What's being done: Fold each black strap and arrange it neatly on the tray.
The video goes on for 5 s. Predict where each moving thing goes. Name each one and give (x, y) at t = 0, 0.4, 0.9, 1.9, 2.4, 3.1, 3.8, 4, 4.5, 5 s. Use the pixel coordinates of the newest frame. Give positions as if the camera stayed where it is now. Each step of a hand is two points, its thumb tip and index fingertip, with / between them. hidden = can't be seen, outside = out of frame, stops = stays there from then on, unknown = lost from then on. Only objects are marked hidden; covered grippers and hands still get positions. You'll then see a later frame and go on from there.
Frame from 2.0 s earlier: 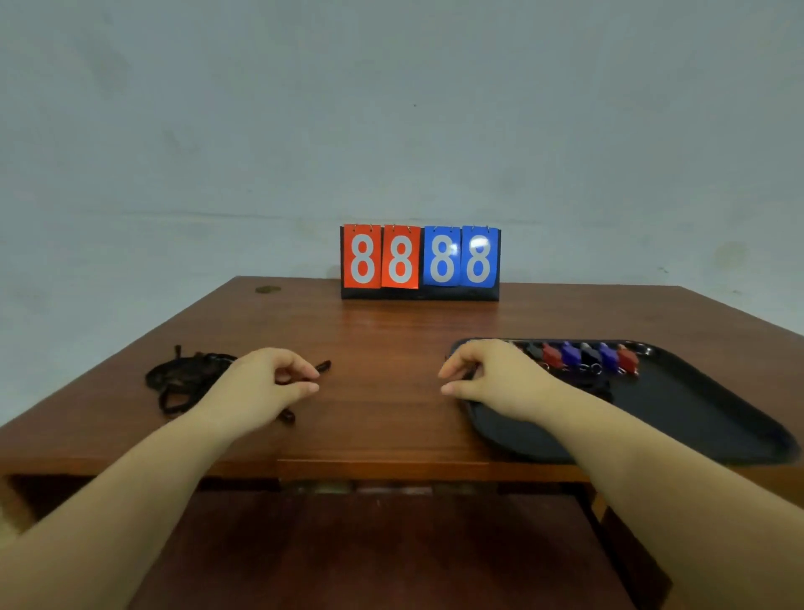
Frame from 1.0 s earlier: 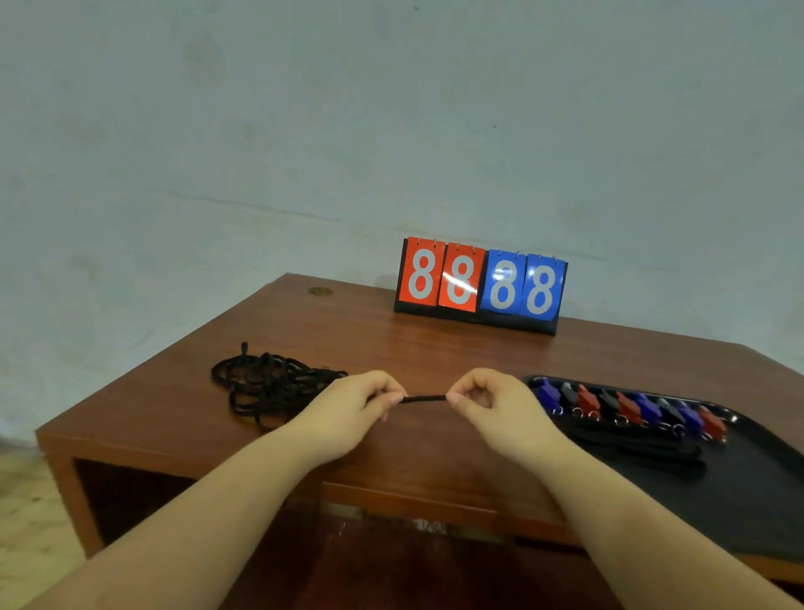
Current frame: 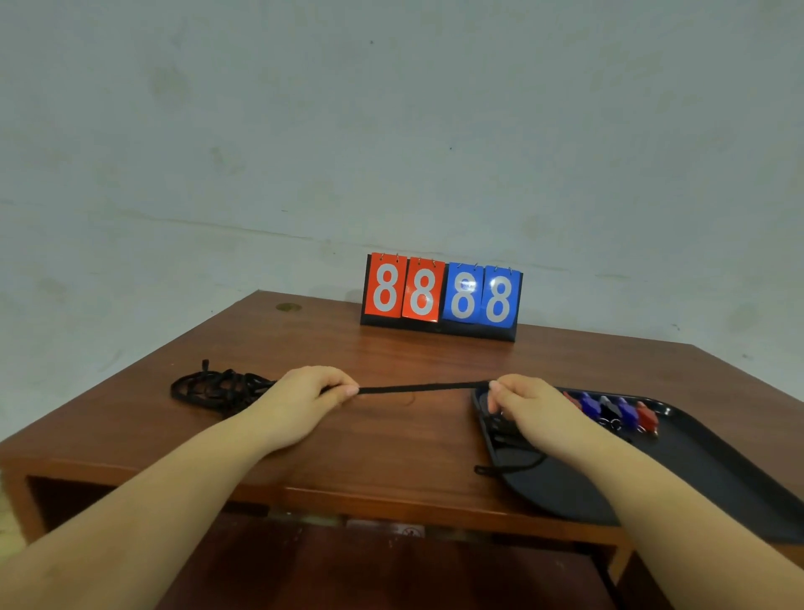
black lanyard strap: (430, 387) (502, 419) outside outside (449, 606) outside (459, 601) (464, 599) outside outside
left hand: (356, 382)/(365, 386) (406, 372)/(427, 368) (451, 600)/(445, 589) (452, 596)/(470, 580) (362, 509)/(374, 495) (455, 602)/(472, 594) (363, 521)/(378, 511) (379, 535)/(395, 531) (455, 605)/(476, 599) outside/(474, 568)
right hand: (489, 375)/(489, 412) (551, 387)/(579, 437) (452, 589)/(435, 560) outside (502, 603)/outside outside (537, 578)/(536, 582) (547, 568)/(543, 562) (514, 600)/(492, 591) (483, 606)/(472, 593)

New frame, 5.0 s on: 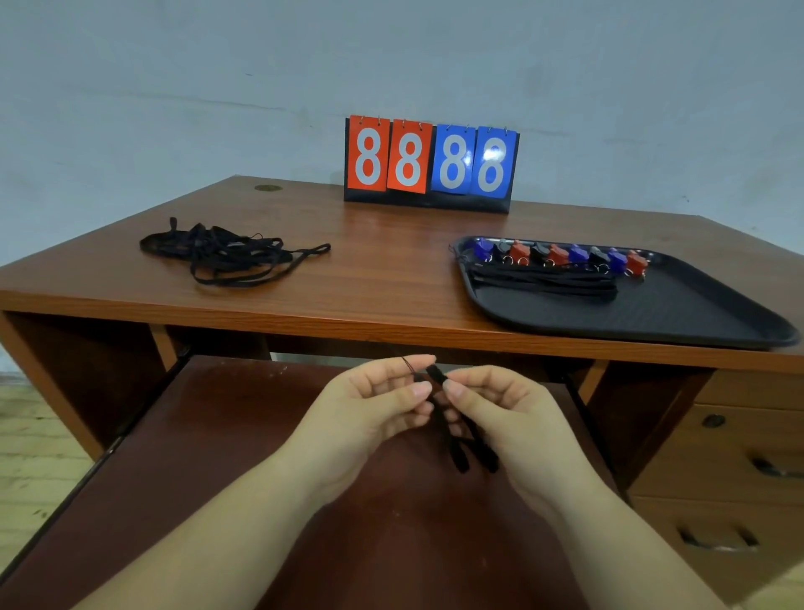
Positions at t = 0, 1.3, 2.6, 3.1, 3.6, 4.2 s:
black lanyard strap: (452, 413) (428, 357) (576, 269) (514, 238) stops
black lanyard strap: hidden (276, 254) (276, 254) (276, 254) (276, 254) (312, 227)
left hand: (429, 395)/(439, 360) (345, 335)/(345, 335) (497, 281)/(487, 271) (372, 275)/(363, 257) (291, 255)/(285, 238) (311, 232)/(311, 238)
right hand: (445, 390)/(436, 381) (513, 371)/(509, 358) (616, 298)/(618, 286) (503, 282)/(502, 265) (327, 266)/(330, 250) (328, 234)/(329, 236)

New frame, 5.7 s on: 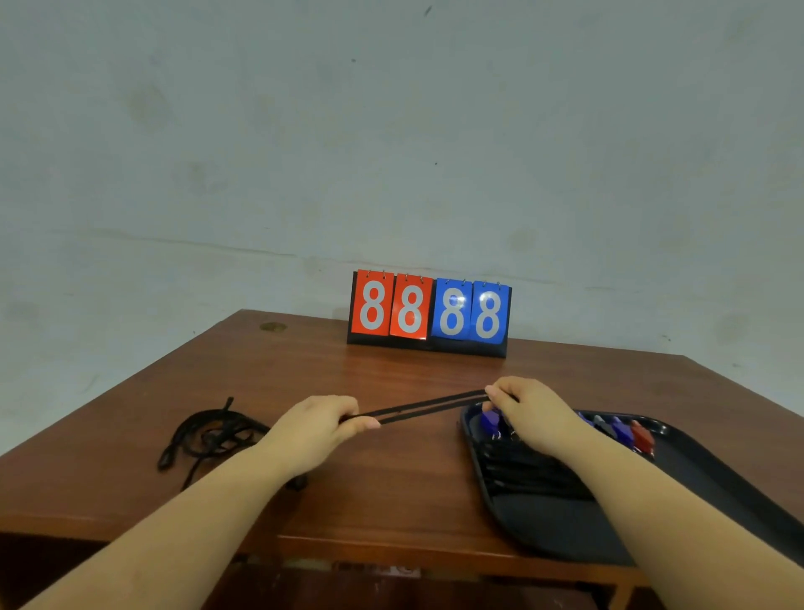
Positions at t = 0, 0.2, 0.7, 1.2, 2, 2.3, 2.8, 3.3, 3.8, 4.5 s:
black lanyard strap: (425, 406) (429, 400) (405, 408) (426, 394) (645, 433) outside outside outside outside outside
left hand: (380, 417)/(358, 433) (375, 417)/(359, 426) (400, 403)/(411, 401) (354, 419)/(362, 413) (444, 336)/(457, 329) (442, 396)/(452, 380) (431, 605)/(438, 585) (403, 597)/(425, 579) (361, 574)/(385, 572) outside
right hand: (484, 384)/(484, 409) (504, 373)/(499, 393) (408, 397)/(396, 397) (440, 384)/(433, 410) (502, 305)/(505, 346) (489, 412)/(499, 449) outside outside outside outside

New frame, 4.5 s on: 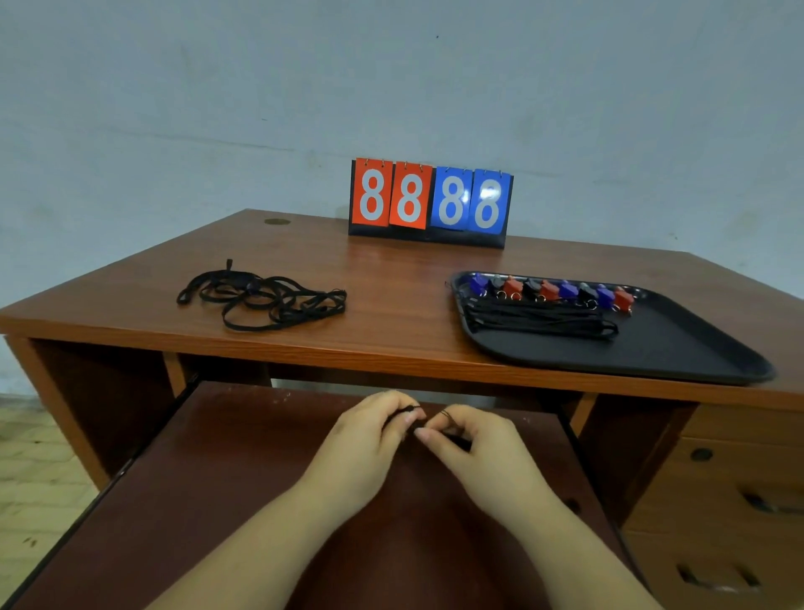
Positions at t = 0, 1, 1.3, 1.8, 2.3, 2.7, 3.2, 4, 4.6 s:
black lanyard strap: (421, 425) (433, 423) (418, 434) (416, 420) (447, 478) (443, 502) (448, 492) (440, 429) (441, 403)
left hand: (411, 409)/(426, 412) (419, 411)/(434, 418) (399, 398)/(414, 401) (380, 390)/(400, 395) (406, 409)/(426, 404) (416, 412)/(430, 398) (429, 425)/(444, 398) (384, 385)/(388, 382) (355, 373)/(353, 371)
right hand: (416, 429)/(418, 437) (418, 427)/(417, 435) (433, 426)/(430, 432) (455, 404)/(455, 395) (474, 382)/(460, 366) (439, 407)/(437, 387) (429, 409)/(427, 407) (438, 422)/(433, 413) (511, 412)/(507, 398)

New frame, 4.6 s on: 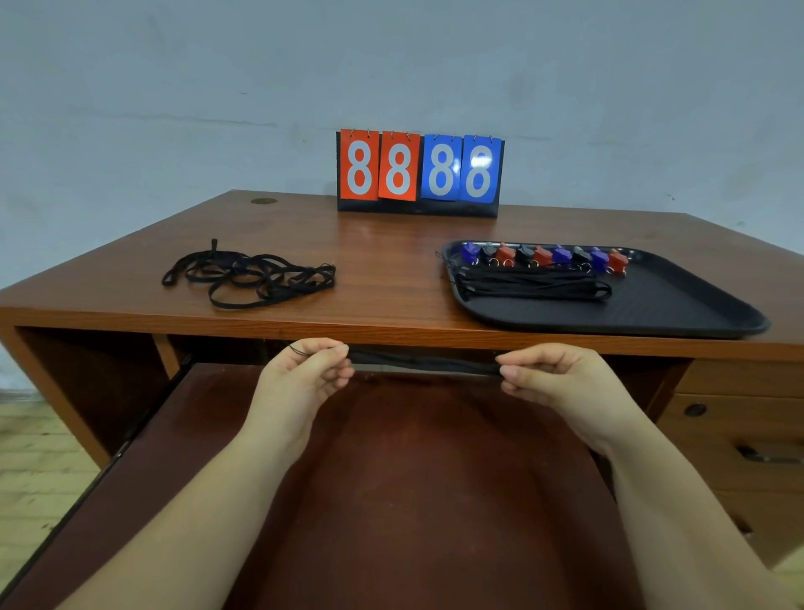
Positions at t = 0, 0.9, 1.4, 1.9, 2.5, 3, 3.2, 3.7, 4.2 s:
black lanyard strap: (423, 362) (547, 285) (544, 291) (537, 295) stops
black lanyard strap: hidden (248, 303) (248, 303) (248, 303) (317, 308) (343, 290) (360, 297) (424, 242) (391, 257)
left hand: (345, 345)/(343, 343) (480, 276)/(478, 274) (478, 286)/(470, 281) (374, 269)/(367, 254) (292, 285)/(293, 278) (282, 276)/(282, 278) (313, 253)/(304, 237) (380, 227)/(396, 248) (377, 212)/(383, 243)
right hand: (503, 376)/(498, 362) (606, 300)/(610, 292) (600, 300)/(601, 293) (486, 266)/(486, 248) (307, 287)/(309, 281) (377, 226)/(379, 230) (385, 221)/(389, 225) (467, 184)/(466, 189) (383, 220)/(377, 246)

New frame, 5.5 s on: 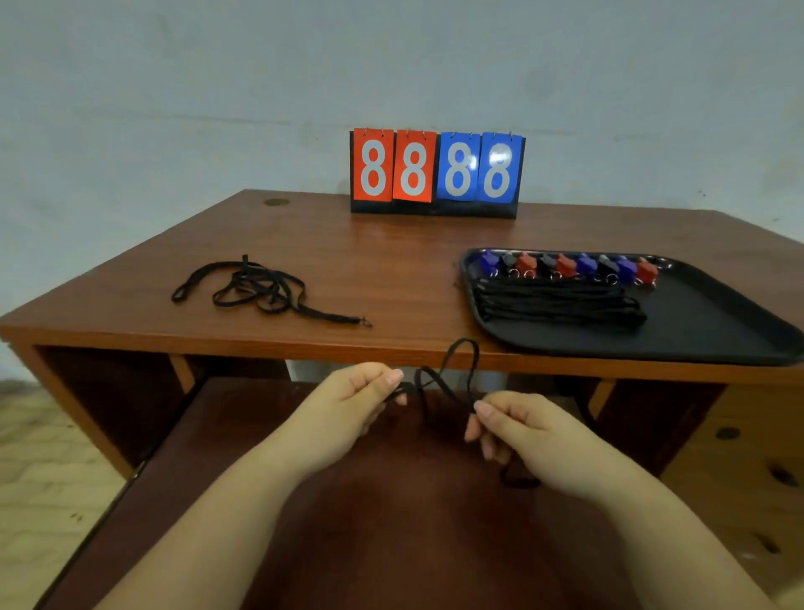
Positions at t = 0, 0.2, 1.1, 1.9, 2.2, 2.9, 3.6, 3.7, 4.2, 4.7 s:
black lanyard strap: (446, 384) (441, 387) (463, 497) (469, 495) (459, 494) (440, 431) (430, 440) (428, 431) (419, 434) (423, 401)
left hand: (402, 368)/(406, 407) (385, 369)/(393, 407) (429, 394)/(431, 438) (432, 402)/(442, 403) (427, 394)/(437, 411) (389, 360)/(416, 369) (355, 351)/(364, 367) (379, 362)/(389, 378) (407, 379)/(408, 394) (361, 362)/(368, 375)
right hand: (470, 402)/(466, 441) (468, 445)/(465, 462) (440, 421)/(439, 418) (453, 399)/(443, 412) (463, 394)/(434, 390) (446, 415)/(421, 435) (486, 428)/(483, 448) (474, 418)/(468, 436) (436, 426)/(428, 433) (495, 394)/(478, 384)

